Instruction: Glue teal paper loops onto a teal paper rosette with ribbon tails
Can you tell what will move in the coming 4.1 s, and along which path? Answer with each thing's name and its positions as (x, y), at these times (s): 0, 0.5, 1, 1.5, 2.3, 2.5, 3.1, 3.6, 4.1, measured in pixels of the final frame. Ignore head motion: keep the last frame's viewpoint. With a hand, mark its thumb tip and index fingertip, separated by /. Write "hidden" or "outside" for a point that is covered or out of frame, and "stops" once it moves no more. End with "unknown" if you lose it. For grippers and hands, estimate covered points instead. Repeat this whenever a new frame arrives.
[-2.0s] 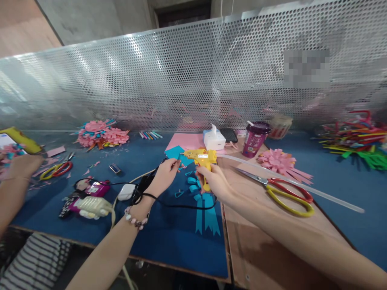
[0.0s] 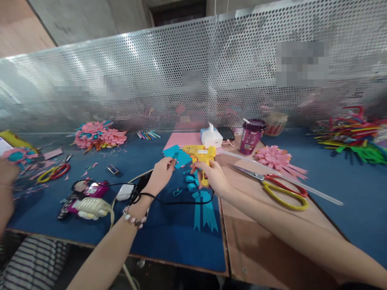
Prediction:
yellow hot glue gun: (203, 155) (139, 111) (125, 133) (111, 158) stops
small teal paper loop: (175, 160) (176, 163) (173, 158) (175, 162) (207, 165) (210, 165) (210, 171) (206, 181) (207, 180)
left hand: (176, 160)/(176, 166) (177, 159)/(177, 160) (176, 160)/(175, 165) (178, 159)/(178, 161) (207, 163)/(207, 165) (210, 164)/(211, 167) (208, 171)/(209, 174) (205, 184)/(204, 184) (204, 180)/(205, 182)
right hand: (195, 163)/(193, 168) (126, 118)/(130, 129) unknown

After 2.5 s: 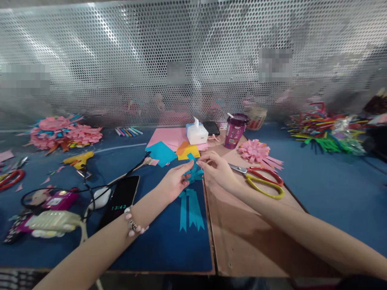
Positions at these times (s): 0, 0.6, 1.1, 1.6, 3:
small teal paper loop: (195, 163) (196, 168) (192, 179) stops
left hand: (195, 162)/(196, 164) (193, 169)/(194, 171) (191, 182)/(190, 182) stops
right hand: (200, 163)/(198, 163) (201, 168)/(202, 171) (206, 180)/(209, 185) (203, 182)/(206, 187) (202, 181)/(206, 188)

